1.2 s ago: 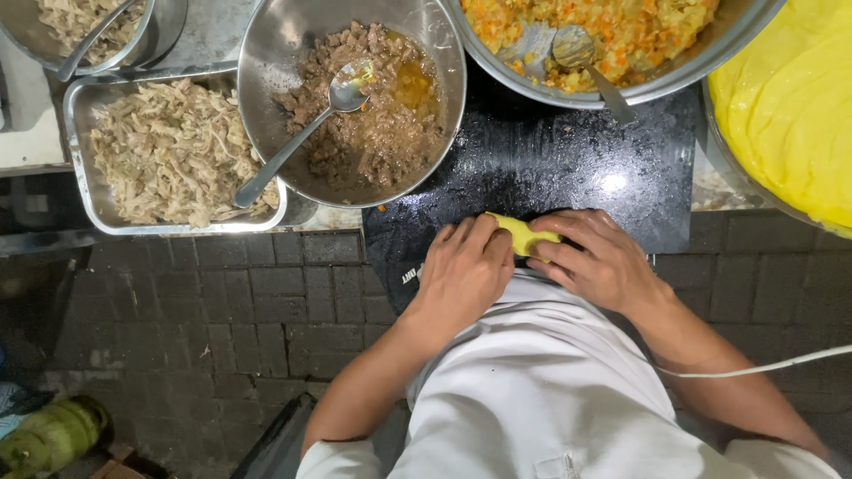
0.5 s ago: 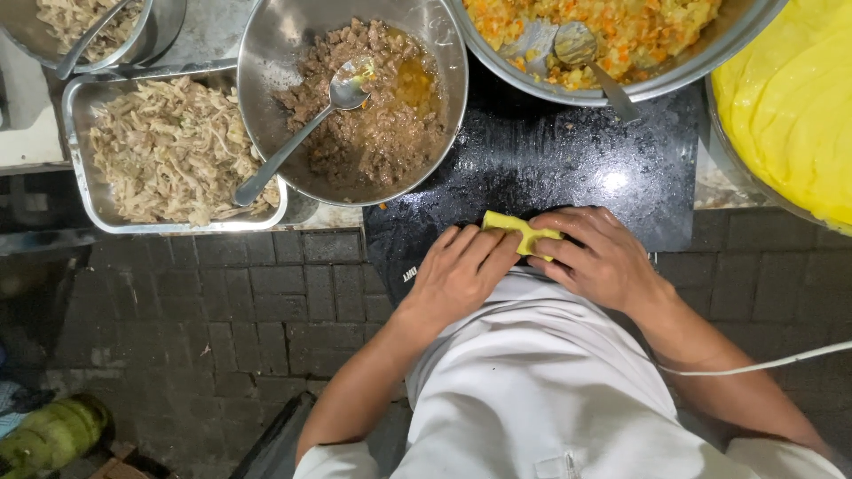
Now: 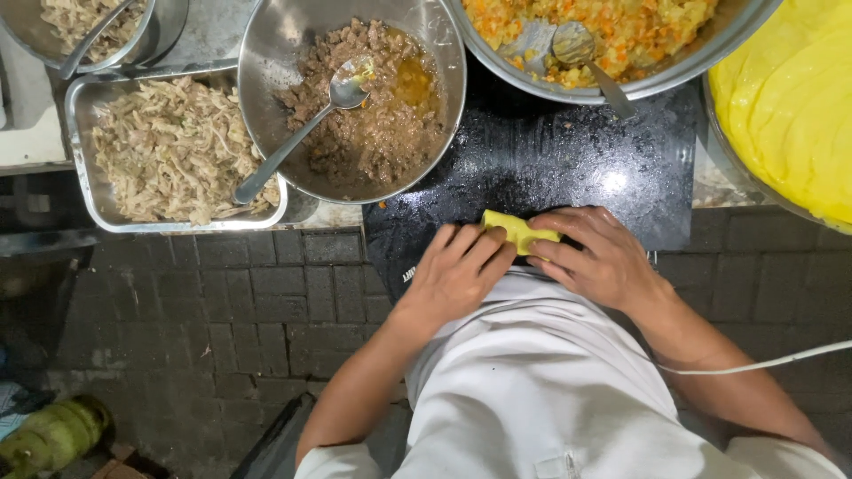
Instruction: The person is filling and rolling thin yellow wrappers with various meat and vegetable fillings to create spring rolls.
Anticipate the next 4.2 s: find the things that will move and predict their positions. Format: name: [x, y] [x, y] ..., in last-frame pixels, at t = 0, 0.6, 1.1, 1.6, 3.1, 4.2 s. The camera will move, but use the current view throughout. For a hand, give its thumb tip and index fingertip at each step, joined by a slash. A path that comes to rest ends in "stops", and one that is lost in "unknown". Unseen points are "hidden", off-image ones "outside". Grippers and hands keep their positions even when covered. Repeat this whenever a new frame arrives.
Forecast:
left hand: [510, 256]/[512, 249] [507, 254]/[507, 250] [507, 256]/[505, 253] [512, 255]/[517, 251] [509, 266]/[509, 260] [504, 249]/[518, 223]
right hand: [533, 256]/[530, 247] [526, 258]/[517, 248] [520, 260]/[524, 257] [522, 269]/[523, 263] [541, 271]/[539, 269] [521, 254]/[529, 222]

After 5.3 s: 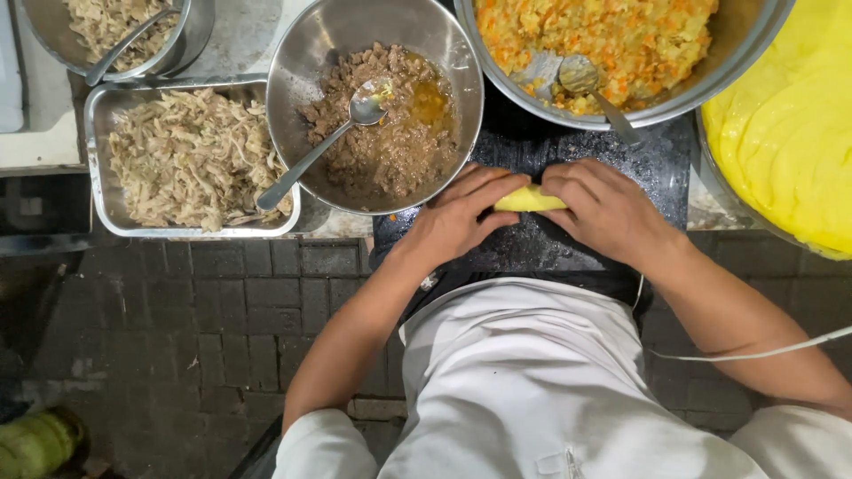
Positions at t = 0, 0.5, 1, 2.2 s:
yellow spring roll: [530, 200] [526, 215] [524, 233] [516, 276]
left hand: [519, 218]/[531, 181] [503, 224]/[521, 202] [495, 252]/[514, 210] [495, 278]/[515, 248]
right hand: [540, 206]/[539, 184] [544, 234]/[538, 209] [535, 260]/[532, 217] [528, 287]/[520, 256]

